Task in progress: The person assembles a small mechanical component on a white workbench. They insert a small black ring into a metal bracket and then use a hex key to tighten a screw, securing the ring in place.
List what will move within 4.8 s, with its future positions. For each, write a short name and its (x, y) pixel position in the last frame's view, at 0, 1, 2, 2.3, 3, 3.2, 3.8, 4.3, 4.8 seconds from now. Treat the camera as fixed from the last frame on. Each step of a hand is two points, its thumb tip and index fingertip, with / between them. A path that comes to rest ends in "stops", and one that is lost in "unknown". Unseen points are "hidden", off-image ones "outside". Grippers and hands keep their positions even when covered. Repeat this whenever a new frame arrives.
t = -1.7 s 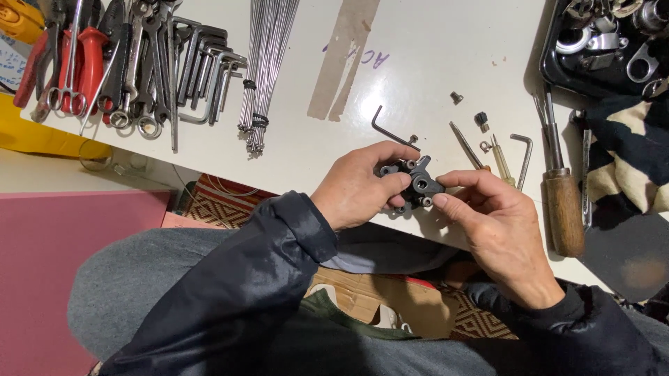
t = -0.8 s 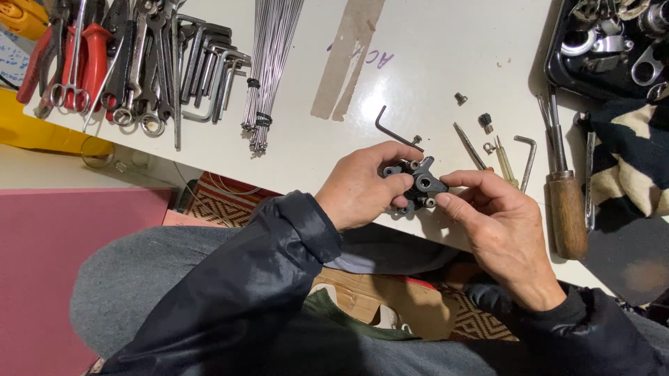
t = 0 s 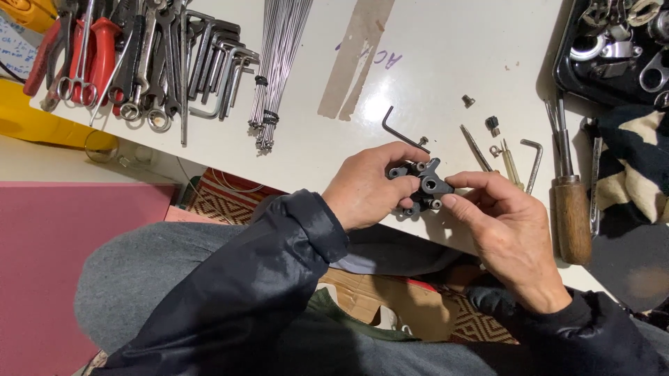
black lever arm with ring hole: (432, 184) (445, 181) (445, 183) (446, 182) (433, 184) (432, 183) (433, 182) (442, 175) (446, 177)
left hand: (415, 179)/(426, 163) (431, 220)/(416, 146) (425, 194)/(423, 157) (426, 196)/(424, 157) (425, 202)/(428, 159) (424, 202)/(428, 159) (425, 180)/(429, 158) (419, 168)/(432, 159) (419, 164)/(433, 156)
right hand: (445, 200)/(446, 182) (461, 190)/(449, 195) (460, 195)/(454, 187) (461, 195)/(457, 187) (448, 198)/(447, 181) (447, 198)/(445, 181) (445, 197)/(446, 181) (456, 192)/(452, 180) (462, 190)/(447, 186)

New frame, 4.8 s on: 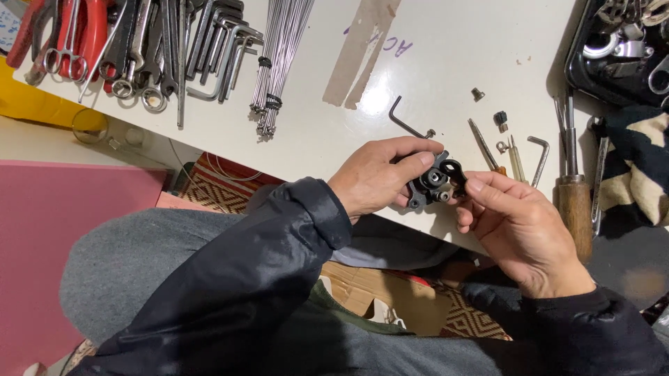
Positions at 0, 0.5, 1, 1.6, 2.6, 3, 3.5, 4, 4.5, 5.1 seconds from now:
black lever arm with ring hole: (454, 171) (453, 176) (444, 178) (437, 179) stops
left hand: (429, 156)/(442, 149) (429, 156)/(444, 147) (435, 159)/(444, 148) (430, 176)/(441, 151) (424, 169)/(440, 152) (423, 171)/(439, 152) (423, 167)/(439, 153) (422, 169)/(438, 153) (428, 177)/(437, 153) (428, 178)/(439, 158)
right hand: (470, 185)/(454, 181) (469, 191)/(461, 179) (458, 195)/(460, 177) (450, 201)/(449, 180) (453, 195)/(450, 181) (451, 194)/(449, 182) stops

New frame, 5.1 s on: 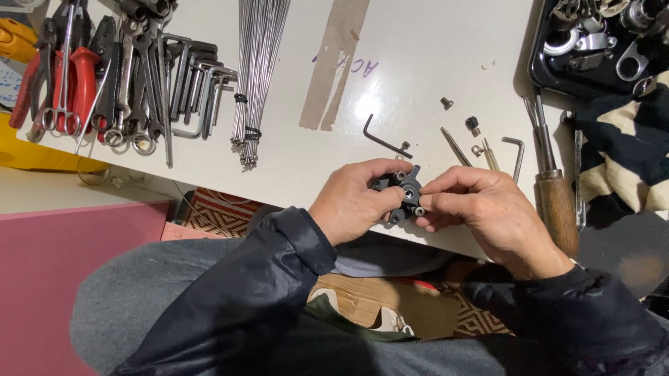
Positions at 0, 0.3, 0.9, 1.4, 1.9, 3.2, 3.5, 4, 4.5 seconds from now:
right hand: (424, 201)/(421, 196) (424, 202)/(417, 186) (422, 200)/(417, 194) (420, 199)/(426, 194) (422, 201)/(425, 194) (414, 194)/(416, 195) (413, 191)/(416, 194) (416, 194)/(421, 197) (418, 194)/(424, 193)

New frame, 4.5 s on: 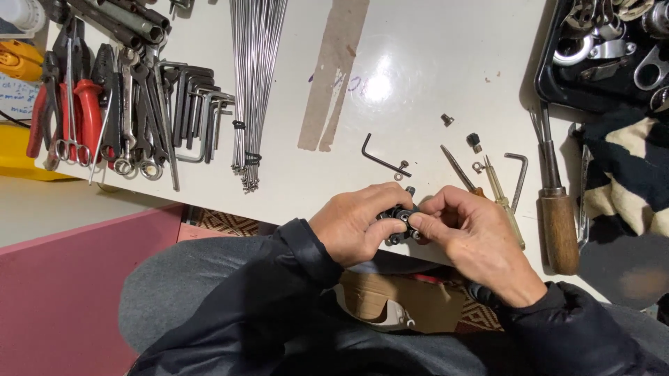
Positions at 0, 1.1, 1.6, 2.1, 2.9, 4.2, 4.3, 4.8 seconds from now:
left hand: (404, 219)/(411, 204) (411, 225)/(417, 204) (410, 227)/(414, 206) (410, 227)/(412, 206) (409, 226)/(410, 205) (408, 229)/(407, 212) stops
right hand: (414, 219)/(421, 217) (412, 217)/(418, 218) (413, 219)/(417, 222) (411, 220)/(416, 218) (413, 215)/(419, 209) (409, 220)/(418, 213) (407, 222)/(416, 214) (410, 221)/(416, 200)

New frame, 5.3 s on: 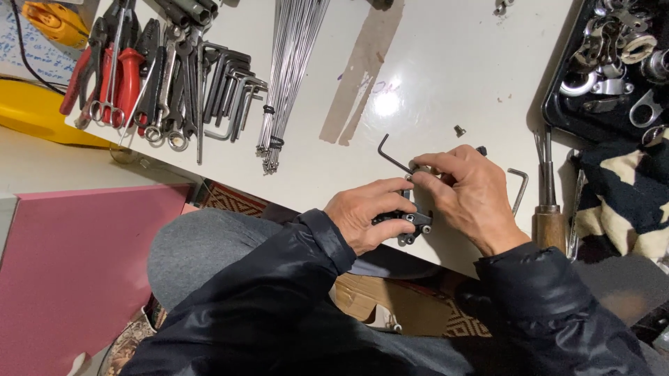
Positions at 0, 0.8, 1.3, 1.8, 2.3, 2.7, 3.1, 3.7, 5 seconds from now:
small silver washer: (411, 177) (411, 177) (411, 177) hidden hidden hidden (412, 219) stops
right hand: (416, 175)/(419, 161) (420, 172)/(412, 170) (422, 175)/(416, 169) (415, 179)/(412, 172) (435, 207)/(434, 203) (409, 219)/(415, 218) (412, 217)/(417, 209) (409, 218)/(416, 212) (430, 181)/(434, 182)

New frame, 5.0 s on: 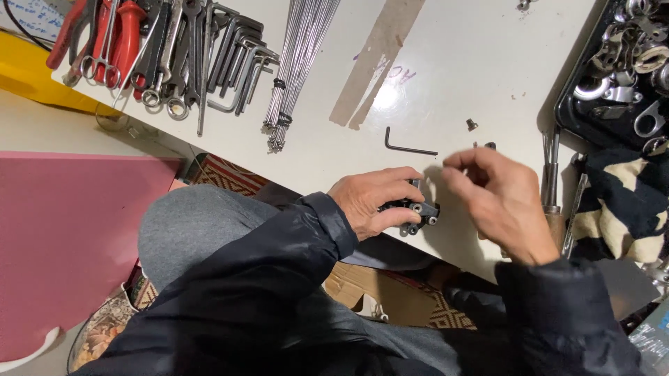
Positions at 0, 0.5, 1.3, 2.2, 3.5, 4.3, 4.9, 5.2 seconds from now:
black hex key: (403, 149) (403, 149) (403, 149) (403, 149) (403, 149) (403, 149) (454, 144) (476, 212)
right hand: (440, 172)/(443, 173) (428, 215)/(430, 209) (415, 210)/(423, 215) (412, 210)/(424, 207) (425, 206)/(430, 212) (442, 165)/(444, 154) (447, 169)/(455, 145) (450, 218)/(461, 203)

